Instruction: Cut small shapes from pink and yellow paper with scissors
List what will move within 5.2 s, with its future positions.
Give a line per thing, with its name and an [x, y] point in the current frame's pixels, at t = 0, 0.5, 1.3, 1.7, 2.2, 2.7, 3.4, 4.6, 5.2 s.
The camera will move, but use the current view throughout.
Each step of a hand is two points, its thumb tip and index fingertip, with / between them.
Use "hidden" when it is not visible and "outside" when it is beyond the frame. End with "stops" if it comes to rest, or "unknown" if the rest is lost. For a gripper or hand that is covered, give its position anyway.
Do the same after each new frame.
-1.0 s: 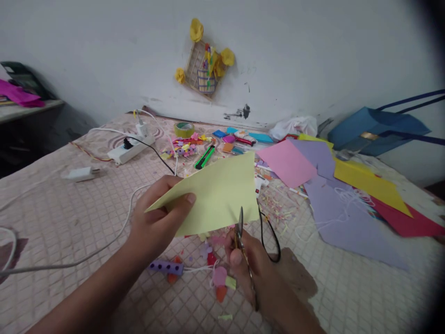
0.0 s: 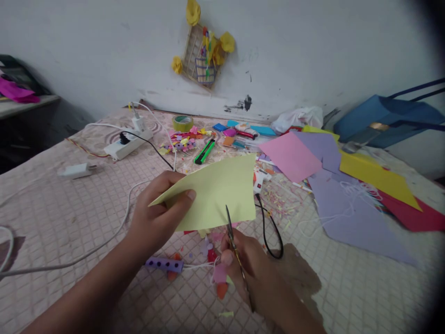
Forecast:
gold-handled scissors: [233, 244] [235, 240] [234, 236] [237, 237] [238, 235] [240, 236] [242, 238] [244, 238] [247, 233]
pale yellow paper sheet: [214, 193] [215, 193] [213, 192] [214, 198] [217, 200] [220, 203] [220, 211] [221, 219] [221, 229]
left hand: [192, 192]/[189, 192] [195, 192]/[190, 193] [198, 192]/[193, 198] [200, 194]/[195, 203] [204, 197]/[200, 204] [206, 198]/[203, 206] [210, 204]/[201, 216] [216, 211]/[208, 223] [218, 217]/[208, 230]
right hand: [219, 251]/[222, 261] [223, 248]/[228, 261] [223, 245]/[226, 260] [225, 247]/[227, 263] [224, 246]/[227, 261] [226, 245]/[227, 260] [226, 244]/[229, 255] [229, 242]/[231, 256] [233, 241]/[238, 258]

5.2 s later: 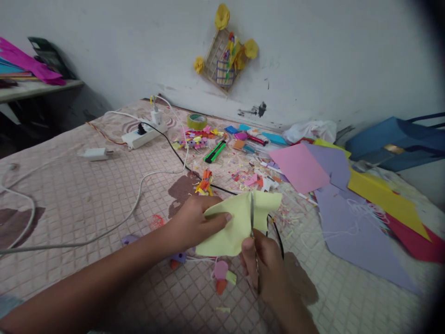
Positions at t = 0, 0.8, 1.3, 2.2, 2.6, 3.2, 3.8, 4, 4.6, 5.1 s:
gold-handled scissors: [252, 234] [254, 235] [290, 232] [293, 207] [286, 208] [288, 213] [281, 233] [271, 237] [268, 248] [250, 240]
pale yellow paper sheet: [231, 225] [230, 229] [170, 159] [202, 184] stops
pale yellow paper strip: hidden [254, 190] [254, 190] [262, 219] [255, 227] [252, 244] [250, 232] [252, 242] [271, 229] [230, 201]
left hand: [227, 215]/[216, 226] [230, 218]/[220, 227] [173, 154]/[168, 149] [254, 223]/[251, 202] [240, 225]/[251, 209] [241, 230]/[249, 219] [245, 227]/[246, 220] [246, 232]/[245, 218] [244, 222]/[238, 230] [219, 192]/[210, 193]
right hand: [240, 239]/[241, 257] [240, 238]/[241, 255] [265, 238]/[281, 246] [278, 202]/[285, 210] [273, 205]/[279, 211] [269, 211]/[278, 217] [252, 246]/[252, 241] [244, 252]/[238, 244] [244, 241]/[242, 243] [241, 246]/[242, 253]

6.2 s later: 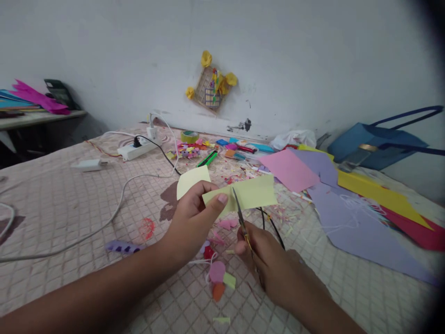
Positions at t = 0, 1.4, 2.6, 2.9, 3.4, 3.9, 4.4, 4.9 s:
gold-handled scissors: [244, 228] [244, 227] [270, 213] [277, 209] [265, 211] [268, 210] [270, 210] [273, 208]
pale yellow paper strip: [246, 195] [246, 199] [235, 213] stops
small pale yellow paper piece: hidden hidden [214, 198] [238, 232] [244, 245] [240, 225] stops
left hand: [226, 194]/[218, 201] [234, 208]/[226, 209] [228, 202]/[222, 203] [243, 235]/[250, 236] [239, 235]/[243, 234] [241, 220]/[245, 216] [237, 223]/[238, 211] [231, 222]/[239, 214]

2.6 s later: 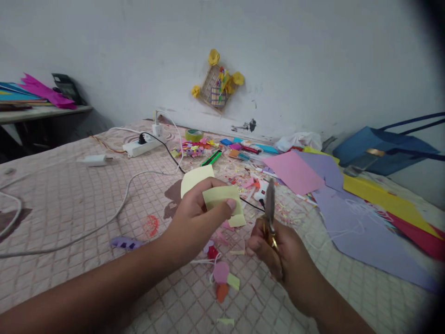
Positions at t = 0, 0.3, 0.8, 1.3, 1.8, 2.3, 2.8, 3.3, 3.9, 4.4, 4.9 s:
gold-handled scissors: [278, 215] [287, 211] [274, 213] [276, 213] [279, 212] [281, 210] [282, 212] [283, 212] [283, 216] stops
small pale yellow paper piece: [222, 198] [246, 234] [251, 247] [247, 226] [246, 226] [245, 226] [244, 226] [243, 226] [244, 226] [245, 241] [241, 237]
left hand: [237, 203]/[230, 203] [252, 237]/[259, 238] [247, 236]/[251, 236] [249, 222]/[252, 217] [244, 224]/[245, 212] [238, 223]/[246, 215] [239, 224]/[248, 217] [237, 225]/[248, 217] [249, 226]/[247, 221] [251, 226]/[243, 244] [255, 231]/[245, 240]

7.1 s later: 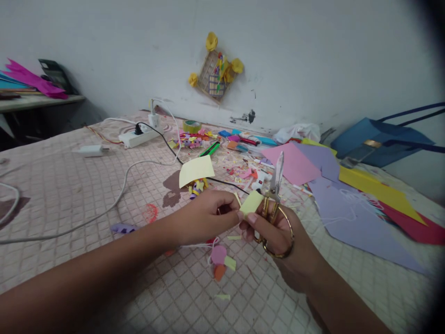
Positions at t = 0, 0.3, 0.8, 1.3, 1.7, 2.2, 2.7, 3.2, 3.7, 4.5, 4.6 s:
gold-handled scissors: [272, 199] [276, 199] [251, 217] [250, 220] [253, 222] [250, 225] [251, 219] [250, 219] stops
small pale yellow paper piece: [251, 203] [248, 193] [235, 170] [243, 182] [242, 183] [243, 189] [244, 186] stops
left hand: [243, 216]/[234, 224] [242, 204]/[234, 215] [232, 185]/[226, 197] [234, 196]/[226, 208] [234, 197]/[224, 206] [232, 200]/[222, 209] [239, 203]/[229, 209] [237, 201]/[229, 210] [236, 201]/[227, 209] [236, 195]/[225, 206] [236, 195]/[225, 206]
right hand: [246, 215]/[247, 227] [250, 210]/[251, 220] [241, 228]/[249, 240] [238, 234]/[252, 242] [241, 235]/[254, 242] [236, 241]/[247, 242] [237, 233]/[249, 240] stops

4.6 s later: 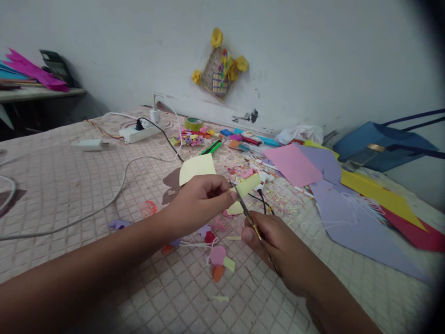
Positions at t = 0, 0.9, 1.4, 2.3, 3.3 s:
left hand: [238, 195]/[227, 206] [240, 198]/[231, 209] [242, 199]/[233, 209] [243, 203]/[236, 212] [240, 199]/[233, 207]

